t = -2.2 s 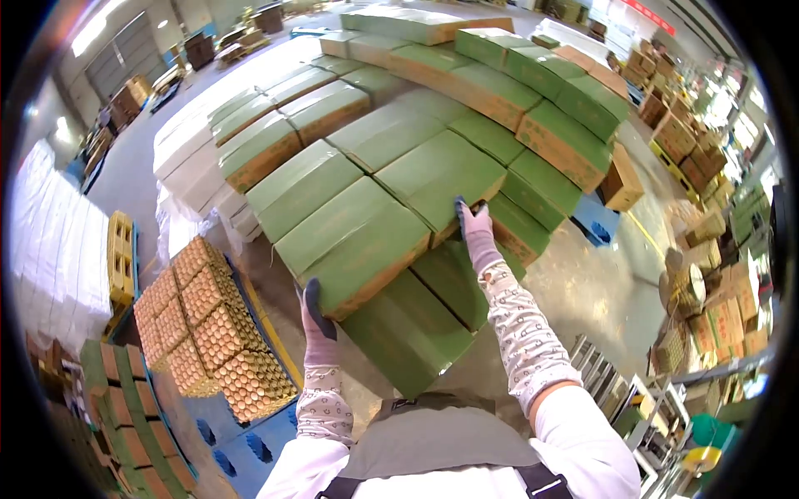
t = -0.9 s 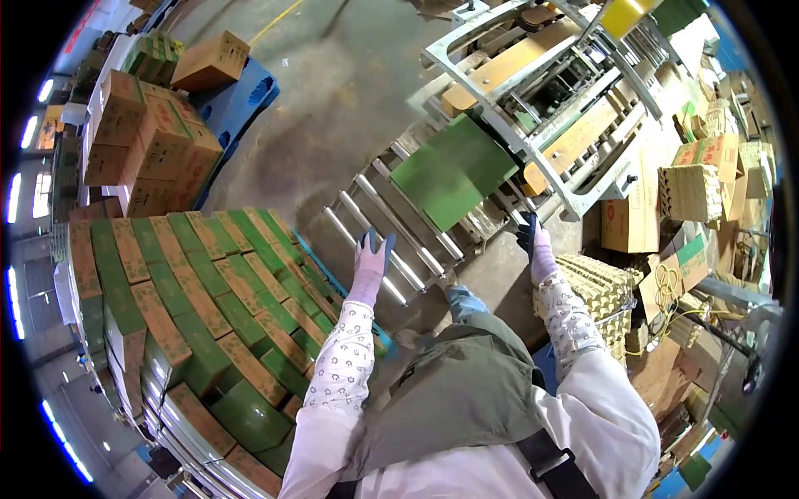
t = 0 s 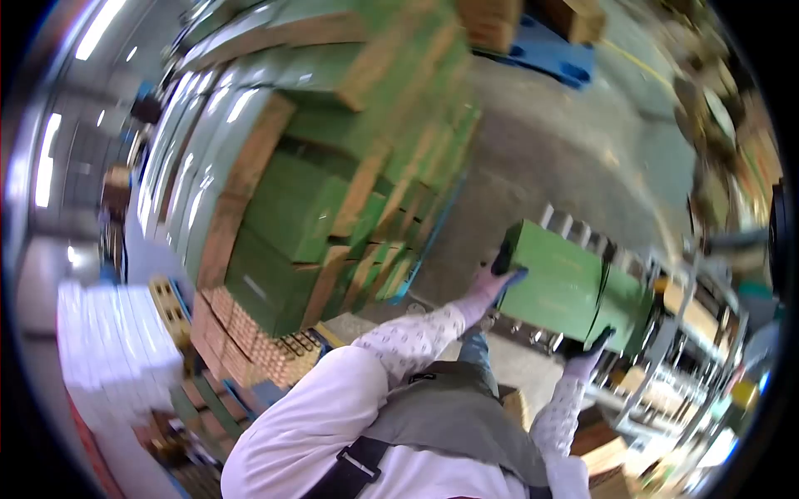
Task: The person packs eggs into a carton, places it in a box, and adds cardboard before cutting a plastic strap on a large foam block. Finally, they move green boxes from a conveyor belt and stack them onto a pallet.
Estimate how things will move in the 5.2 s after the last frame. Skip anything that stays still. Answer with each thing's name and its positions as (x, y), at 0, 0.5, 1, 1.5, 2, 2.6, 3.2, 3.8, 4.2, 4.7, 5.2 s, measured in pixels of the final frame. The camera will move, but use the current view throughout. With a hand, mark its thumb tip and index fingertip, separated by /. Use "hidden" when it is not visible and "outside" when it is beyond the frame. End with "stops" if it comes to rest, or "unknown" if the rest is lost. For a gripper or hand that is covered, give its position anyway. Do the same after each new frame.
green cardboard box: (549, 281) (255, 299) (246, 269) (241, 275) (233, 274) (244, 265) (244, 265) (244, 265) (244, 265) (244, 265) hidden
green cardboard box: (622, 312) (280, 172) (277, 154) (298, 139) (279, 155) (289, 156) (289, 156) (289, 156) (289, 156) (289, 156) hidden
green cardboard box: hidden hidden hidden hidden hidden (630, 326) (630, 326) (630, 326) (593, 294) (506, 285) (523, 278)
green cardboard box: hidden hidden hidden hidden hidden hidden hidden hidden (636, 328) (612, 322) (547, 385)
left hand: (519, 276)/(497, 249) (229, 366)/(238, 340) (235, 328)/(236, 309) (223, 321)/(222, 305) (215, 318)/(214, 302) (299, 332)/(309, 327) (467, 249)/(471, 250) (575, 271)/(566, 247) (565, 249)/(567, 261) (468, 265)/(475, 266) (448, 237)/(467, 239)
right hand: (611, 331)/(596, 316) (309, 246)/(305, 212) (281, 200)/(307, 188) (300, 153)/(307, 146) (289, 203)/(283, 192) (466, 305)/(477, 297) (582, 373)/(567, 374) (598, 386)/(586, 376) (615, 368)/(604, 355) (607, 341)/(602, 329) (532, 412)/(530, 402)

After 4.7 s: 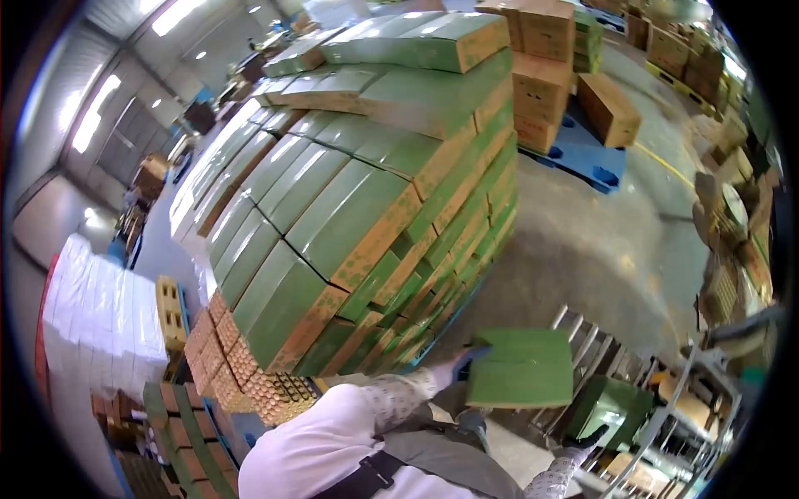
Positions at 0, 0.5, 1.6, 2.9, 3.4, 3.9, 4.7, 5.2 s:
green cardboard box: (519, 368) (537, 360) (639, 364) (99, 292) (130, 207) (198, 182) (211, 179) (194, 178)
green cardboard box: (608, 412) (538, 462) (544, 465) (345, 163) (234, 86) (254, 113) (264, 101) (224, 125)
green cardboard box: hidden hidden (588, 404) (222, 187) (210, 132) (238, 148) (245, 133) (218, 147)
left hand: (488, 349)/(493, 350) (477, 322)/(491, 326) (596, 324)/(595, 322) (129, 283)/(129, 251) (160, 217)/(162, 206) (182, 203)/(183, 196) (184, 195)/(188, 190) (188, 183)/(198, 180)
right hand: (600, 427)/(597, 417) (521, 485)/(520, 477) (534, 484)/(540, 483) (316, 258)/(348, 227) (233, 81)/(239, 78) (244, 106)/(253, 107) (255, 93)/(263, 86) (193, 160)/(196, 155)

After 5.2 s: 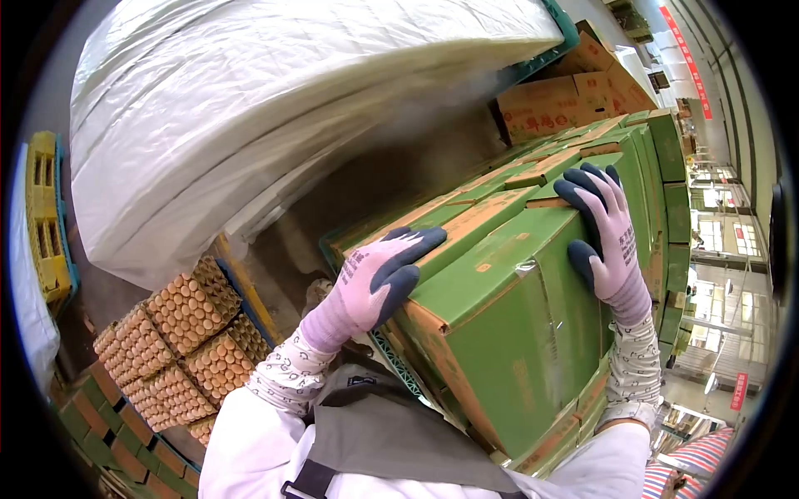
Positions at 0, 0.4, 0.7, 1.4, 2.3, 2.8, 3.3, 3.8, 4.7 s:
green cardboard box: (512, 324) (602, 354) (597, 332) hidden hidden hidden hidden hidden hidden
green cardboard box: (581, 206) (603, 234) stops
green cardboard box: hidden hidden hidden hidden (541, 421) (567, 424) (566, 433) (585, 441) outside
green cardboard box: hidden hidden hidden hidden (542, 433) (535, 447) (523, 465) (532, 471) (649, 436)
green cardboard box: hidden hidden hidden hidden (547, 451) (547, 451) (547, 451) (560, 454) outside
left hand: (416, 272)/(431, 236) (464, 369)/(482, 241) (470, 345)/(465, 229) (407, 414)/(409, 401) (538, 423)/(533, 423) (560, 435)/(558, 431) (562, 436)/(564, 424) (573, 449)/(578, 439) outside
right hand: (571, 245)/(570, 181) (555, 387)/(595, 318) (564, 372)/(605, 306) outside (502, 487)/(502, 485) (531, 460)/(532, 457) (517, 474)/(518, 472) (527, 482)/(525, 476) (646, 451)/(648, 442)

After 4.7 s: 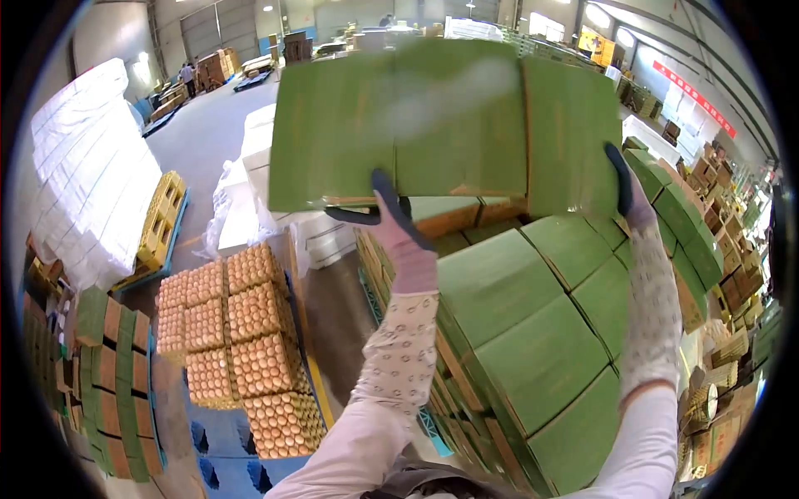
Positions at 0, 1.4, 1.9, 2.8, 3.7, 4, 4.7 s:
green cardboard box: (335, 131) (390, 148) hidden hidden hidden hidden hidden
green cardboard box: (572, 137) (470, 113) hidden hidden hidden hidden hidden
green cardboard box: (459, 119) (443, 128) hidden hidden hidden hidden hidden
green cardboard box: hidden hidden (638, 498) (638, 498) (637, 491) (652, 467) (662, 476)
left hand: (377, 188)/(351, 194) (350, 152)/(368, 149) (390, 180)/(400, 182) (561, 480)/(554, 478) (630, 472)/(625, 473) (645, 450)/(639, 452) (659, 467)/(657, 461)
right hand: (615, 158)/(598, 149) (458, 158)/(467, 137) (607, 483)/(640, 465) outside outside outside outside

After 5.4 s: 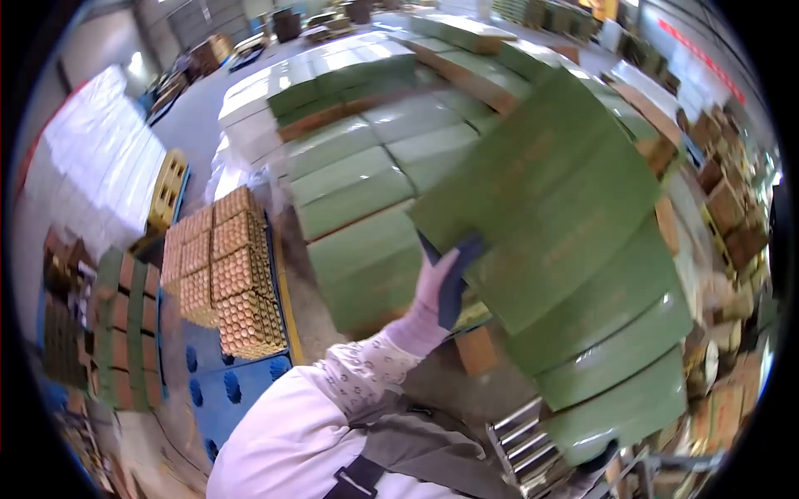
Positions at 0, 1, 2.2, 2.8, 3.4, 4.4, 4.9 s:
green cardboard box: (537, 200) (300, 106) hidden hidden hidden hidden hidden
green cardboard box: (618, 412) (400, 66) hidden hidden hidden hidden hidden
green cardboard box: (612, 324) (344, 81) hidden hidden hidden hidden hidden
green cardboard box: hidden hidden (562, 399) (556, 386) (576, 332) (611, 422) (604, 255)
green cardboard box: hidden hidden (594, 430) (579, 423) (566, 417) (520, 488) (587, 423)
green cardboard box: hidden hidden hidden hidden (596, 452) (580, 459) (609, 357)
left hand: (453, 255)/(460, 228) (264, 131)/(265, 130) (388, 388)/(384, 388) (520, 361)/(512, 363) (567, 306)/(567, 307) (617, 398)/(619, 393) (539, 243)/(542, 225)
right hand: (610, 444)/(611, 429) (386, 98)/(404, 83) (553, 407)/(578, 403) (557, 396)/(575, 388) (550, 430)/(544, 424) (486, 493)/(486, 492) (561, 451)/(557, 442)

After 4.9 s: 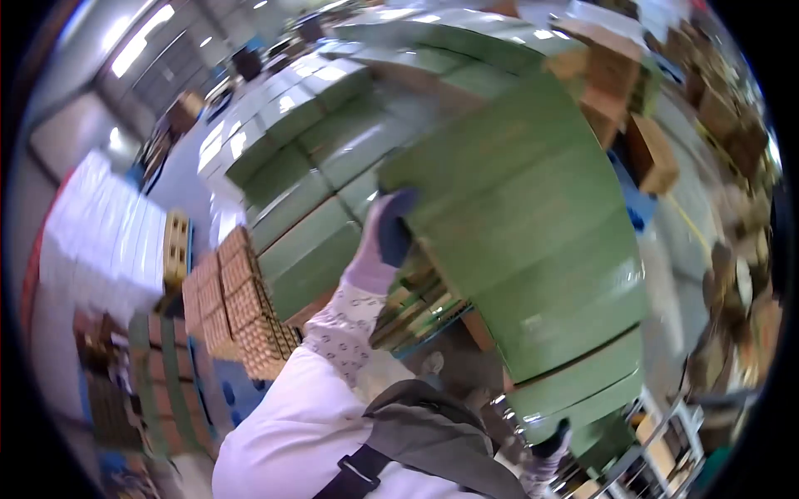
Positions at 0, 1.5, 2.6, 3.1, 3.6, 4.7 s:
green box with brown side: (478, 331) (478, 331) (459, 335) (441, 358) (526, 282) (604, 252)
green cardboard box: (605, 443) (605, 443) (605, 443) (605, 443) (532, 392) (599, 436)
green cardboard box: hidden (599, 427) (599, 427) (599, 427) (599, 427) (618, 355)
left hand: (399, 198)/(407, 179) (270, 271)/(275, 272) (398, 354)/(396, 365) (437, 333)/(437, 339) (530, 273)/(524, 236) (574, 261)/(551, 221)
right hand: (557, 422)/(553, 411) (527, 270)/(539, 272) (472, 339)/(484, 334) (475, 366)/(491, 354) (483, 405)/(497, 408) (557, 467)/(559, 456)

